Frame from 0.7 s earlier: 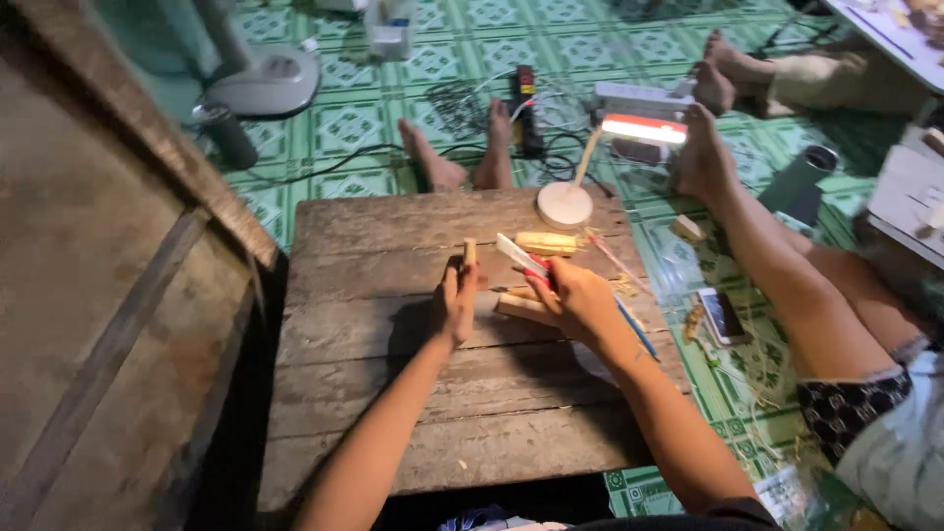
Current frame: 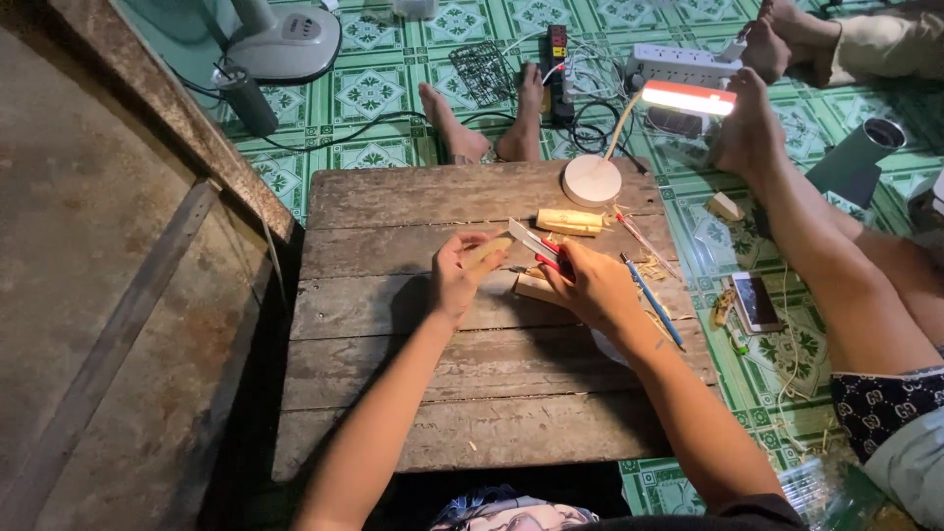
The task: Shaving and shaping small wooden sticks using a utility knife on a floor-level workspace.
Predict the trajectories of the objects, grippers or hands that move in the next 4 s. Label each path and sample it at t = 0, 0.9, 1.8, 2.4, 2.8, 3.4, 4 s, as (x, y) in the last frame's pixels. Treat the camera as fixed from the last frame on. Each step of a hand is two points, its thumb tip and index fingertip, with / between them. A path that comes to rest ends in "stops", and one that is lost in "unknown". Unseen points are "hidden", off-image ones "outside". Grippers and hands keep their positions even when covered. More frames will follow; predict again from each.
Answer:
red utility knife: (552, 254) (537, 264) (566, 250) (519, 277) (517, 280) (543, 258) (528, 275)
left hand: (504, 248)/(486, 236) (498, 256)/(507, 257) (508, 255)/(499, 267) (501, 275)/(488, 273) (501, 270)/(484, 279) (500, 280)/(492, 290) (519, 289)/(509, 291)
right hand: (548, 270)/(559, 254) (538, 280)/(545, 257) (561, 262)/(566, 249) (530, 299)/(533, 280) (523, 299)/(527, 279) (540, 273)/(553, 264) (530, 294)/(536, 273)

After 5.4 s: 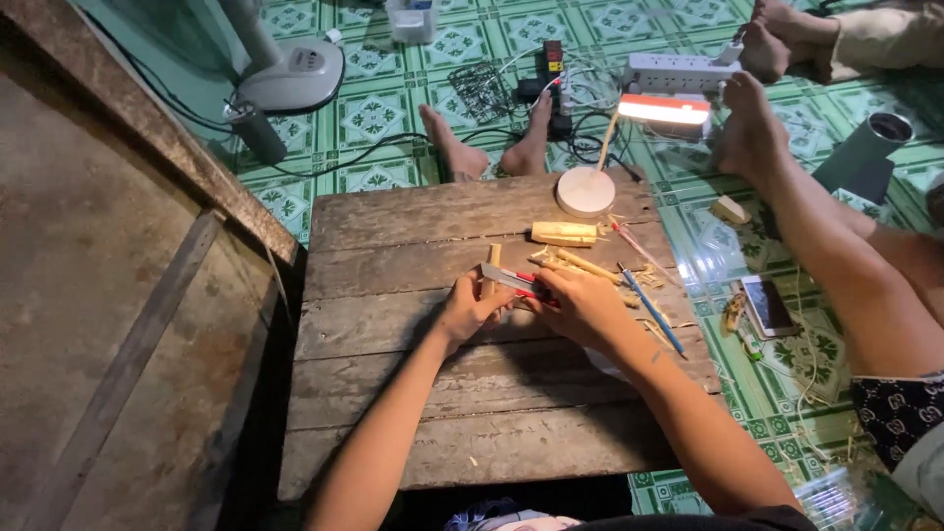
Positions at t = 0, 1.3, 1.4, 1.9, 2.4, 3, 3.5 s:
red utility knife: (527, 285) (524, 284) (520, 289) (524, 283) (556, 252) (529, 276) (556, 251)
left hand: (516, 290)/(505, 280) (519, 286)/(500, 300) (515, 285)/(490, 308) (515, 276)/(494, 290) (508, 278)/(491, 288) (507, 277)/(498, 287) (499, 270)/(487, 288)
right hand: (532, 305)/(537, 285) (522, 304)/(531, 282) (521, 308)/(527, 287) (524, 301)/(531, 278) (554, 270)/(566, 260) (534, 295)/(543, 276) (555, 262)/(571, 265)

